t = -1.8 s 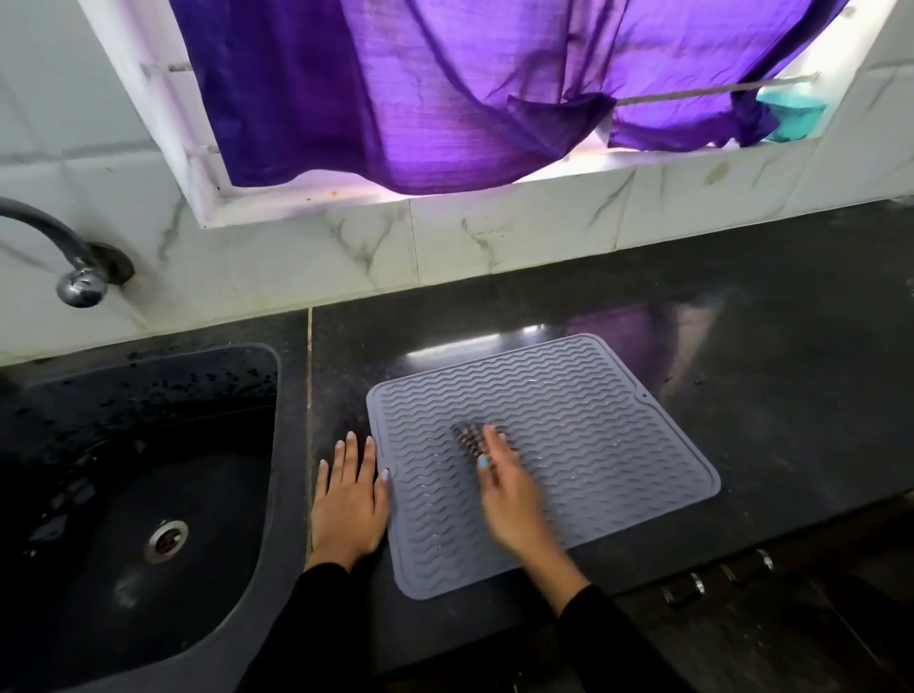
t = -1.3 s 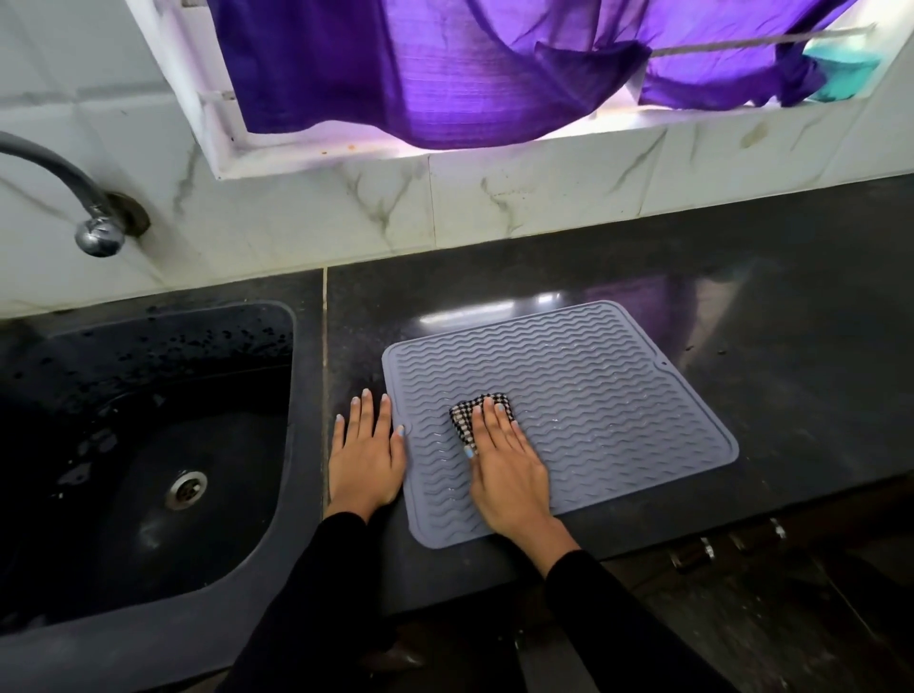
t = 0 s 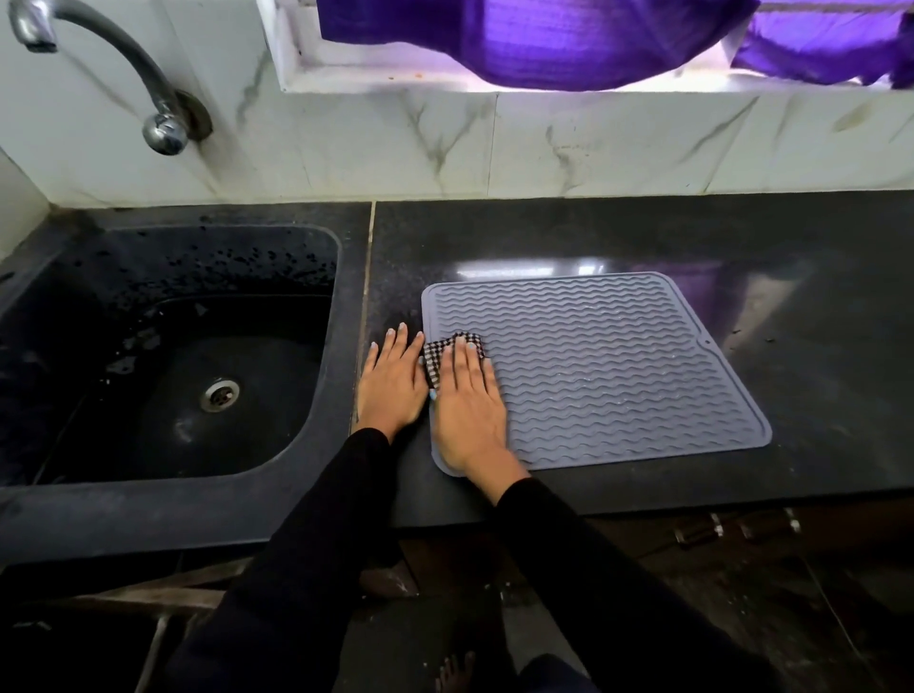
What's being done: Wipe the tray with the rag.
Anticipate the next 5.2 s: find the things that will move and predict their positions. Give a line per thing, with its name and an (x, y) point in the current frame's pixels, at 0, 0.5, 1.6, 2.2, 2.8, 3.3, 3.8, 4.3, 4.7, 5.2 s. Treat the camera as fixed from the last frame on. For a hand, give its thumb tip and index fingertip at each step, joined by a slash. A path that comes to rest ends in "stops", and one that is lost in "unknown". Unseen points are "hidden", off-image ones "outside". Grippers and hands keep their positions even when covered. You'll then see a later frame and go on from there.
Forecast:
black-and-white checkered rag: (447, 357) (461, 351) (454, 374) (489, 362) (465, 368) (493, 354) (514, 329) (486, 340) (493, 298) (475, 330)
left hand: (416, 358)/(416, 328) (417, 354)/(416, 330) (418, 359)/(417, 328) (420, 360)/(417, 330) (432, 352)/(424, 324) stops
right hand: (443, 387)/(455, 337) (470, 352)/(467, 332) (468, 386)/(465, 367) (490, 345)/(485, 355) (482, 382)/(469, 357) (483, 378)/(482, 338) (516, 314)/(509, 324) (478, 356)/(475, 318) (510, 306)/(498, 304) (480, 347)/(473, 317)

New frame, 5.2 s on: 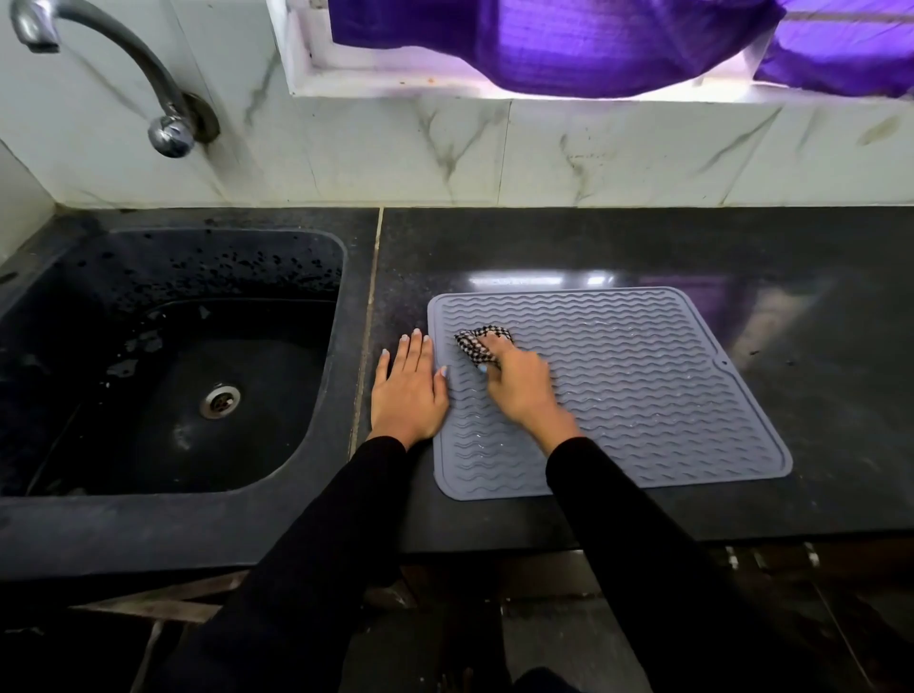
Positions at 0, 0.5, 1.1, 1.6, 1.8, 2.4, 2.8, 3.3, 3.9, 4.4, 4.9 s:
black-and-white checkered rag: (481, 344) (503, 347) (543, 309) (521, 342) (553, 343) (531, 354) (557, 334) (524, 361) (556, 374) (602, 369) (570, 365)
right hand: (487, 363)/(480, 331) (512, 368)/(504, 332) (547, 321)/(543, 320) (536, 365)/(525, 333) (550, 334)/(544, 339) (543, 380)/(530, 336) (571, 357)/(560, 327) (546, 385)/(529, 352) (556, 410)/(558, 358) (614, 362)/(604, 347) (566, 389)/(573, 350)

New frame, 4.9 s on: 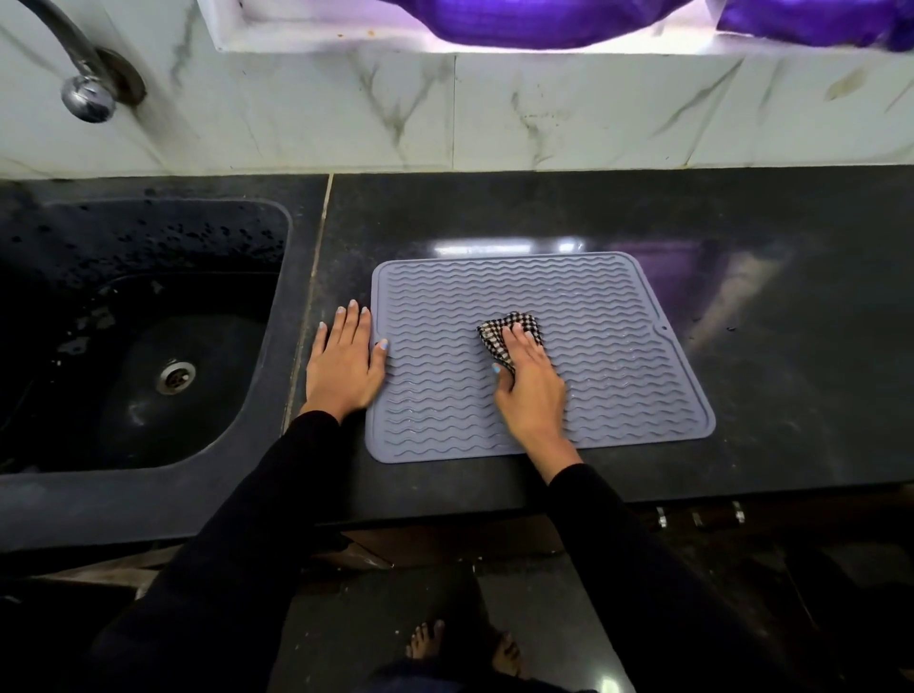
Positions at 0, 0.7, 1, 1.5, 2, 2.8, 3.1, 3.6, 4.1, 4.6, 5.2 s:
black-and-white checkered rag: (507, 337) (550, 332) (549, 329) (573, 336) (621, 344) (629, 380) (641, 375) (663, 350) (628, 327) (620, 281) (627, 307)
right hand: (502, 361)/(510, 322) (547, 370)/(548, 316) (551, 359)/(546, 313) (570, 371)/(571, 320) (635, 335)/(624, 316) (638, 369)/(619, 368) (627, 395)/(632, 359) (672, 327)/(657, 331) (614, 350)/(622, 312) (632, 299)/(629, 282) (633, 302)/(628, 285)

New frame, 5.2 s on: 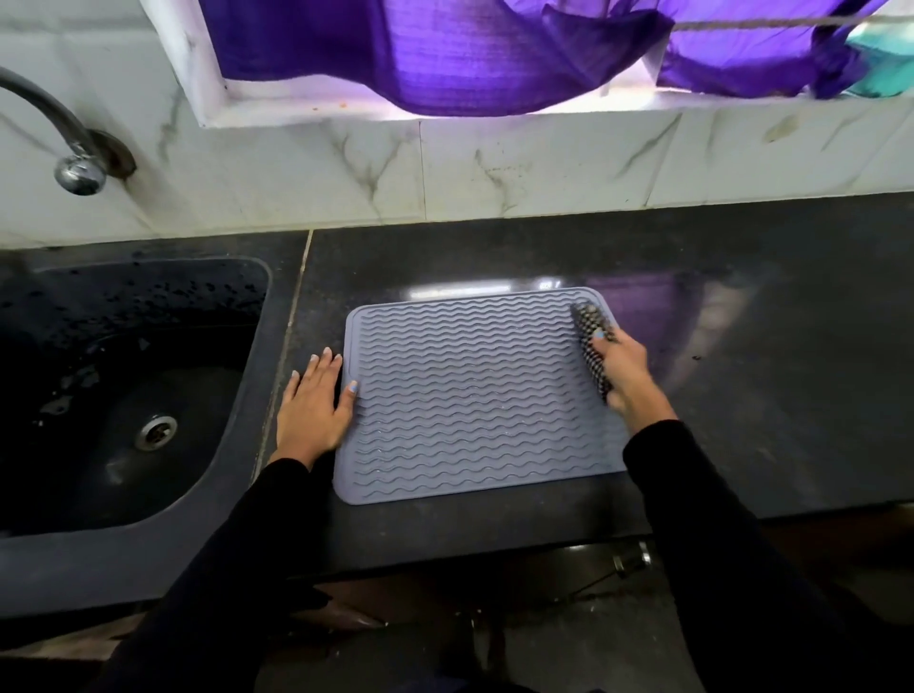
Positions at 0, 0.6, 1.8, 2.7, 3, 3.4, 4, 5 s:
black-and-white checkered rag: (591, 342) (487, 343) (459, 342) (378, 402) (380, 449) (382, 445) (391, 460) (349, 417)
left hand: (351, 382)/(335, 355) (344, 372)/(326, 346) (352, 373)/(340, 344) (341, 403)/(334, 371) (335, 424)/(329, 389) (335, 423)/(329, 388) (335, 424)/(328, 390) (331, 433)/(325, 387)
right hand: (595, 336)/(591, 320) (478, 370)/(490, 325) (459, 355)/(458, 328) (399, 418)/(379, 398) (378, 474)/(365, 436) (373, 472)/(367, 437) (379, 484)/(380, 438) (348, 459)/(341, 398)

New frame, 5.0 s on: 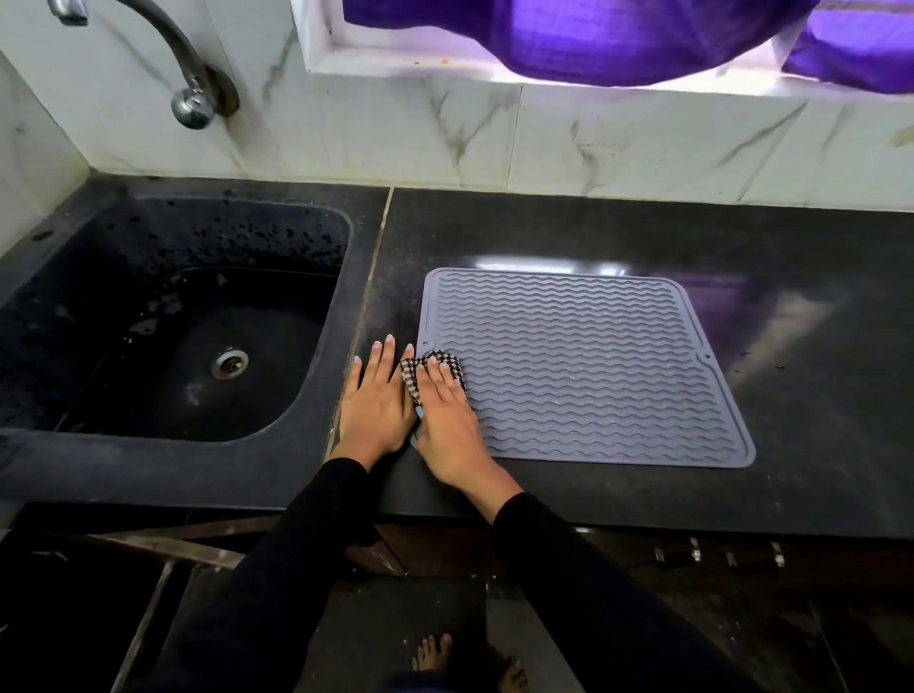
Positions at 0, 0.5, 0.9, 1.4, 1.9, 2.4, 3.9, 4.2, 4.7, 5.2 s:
black-and-white checkered rag: (428, 374) (446, 346) (440, 349) (472, 310) (490, 314) (512, 301) (616, 266) (582, 290) (634, 289) (634, 293)
left hand: (412, 387)/(404, 343) (411, 373)/(405, 341) (405, 341)/(394, 314) (432, 323)/(419, 296) stops
right hand: (424, 414)/(422, 355) (443, 373)/(446, 323) (435, 382)/(432, 331) (467, 332)/(474, 294) (491, 310)/(483, 298) (498, 320)/(518, 286) (616, 278)/(627, 261) (572, 307)/(593, 273) (644, 279)/(637, 271) (621, 309)/(643, 279)

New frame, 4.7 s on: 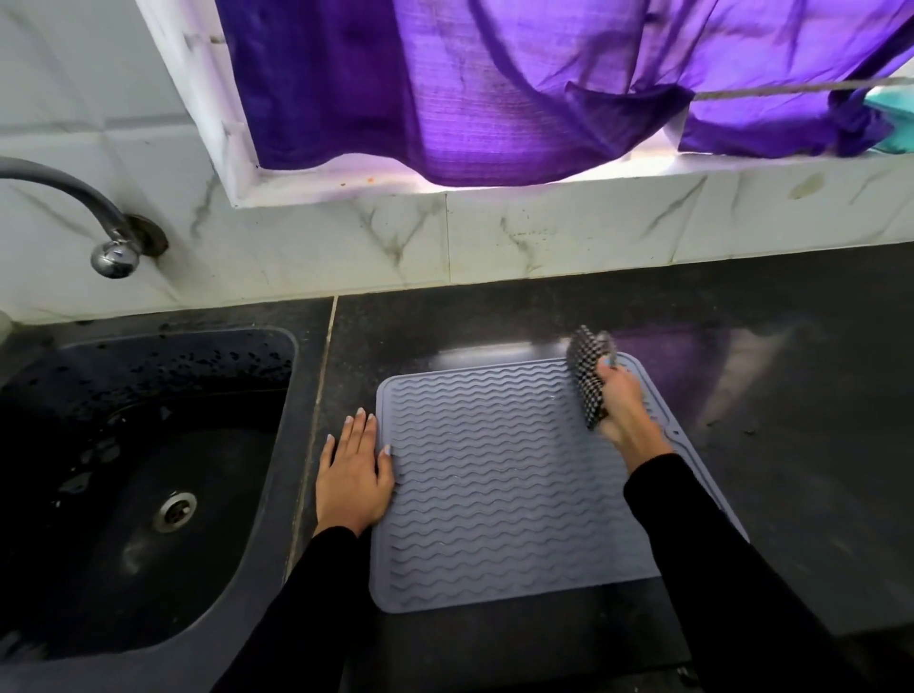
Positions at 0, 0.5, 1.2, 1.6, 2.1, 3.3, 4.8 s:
black-and-white checkered rag: (588, 373) (589, 377) (623, 410) (627, 410) (638, 431) (663, 449) (556, 457)
left hand: (385, 448)/(368, 415) (386, 447)/(367, 413) (387, 449)/(369, 414) (387, 450)/(369, 416) (383, 453)/(370, 421) (387, 479)/(369, 442) (382, 476)/(369, 443)
right hand: (596, 363)/(588, 354) (580, 396)/(595, 361) (616, 436)/(630, 398) (627, 423)/(626, 392) (627, 456)/(650, 416) (659, 474)/(670, 433) (545, 488)/(567, 441)

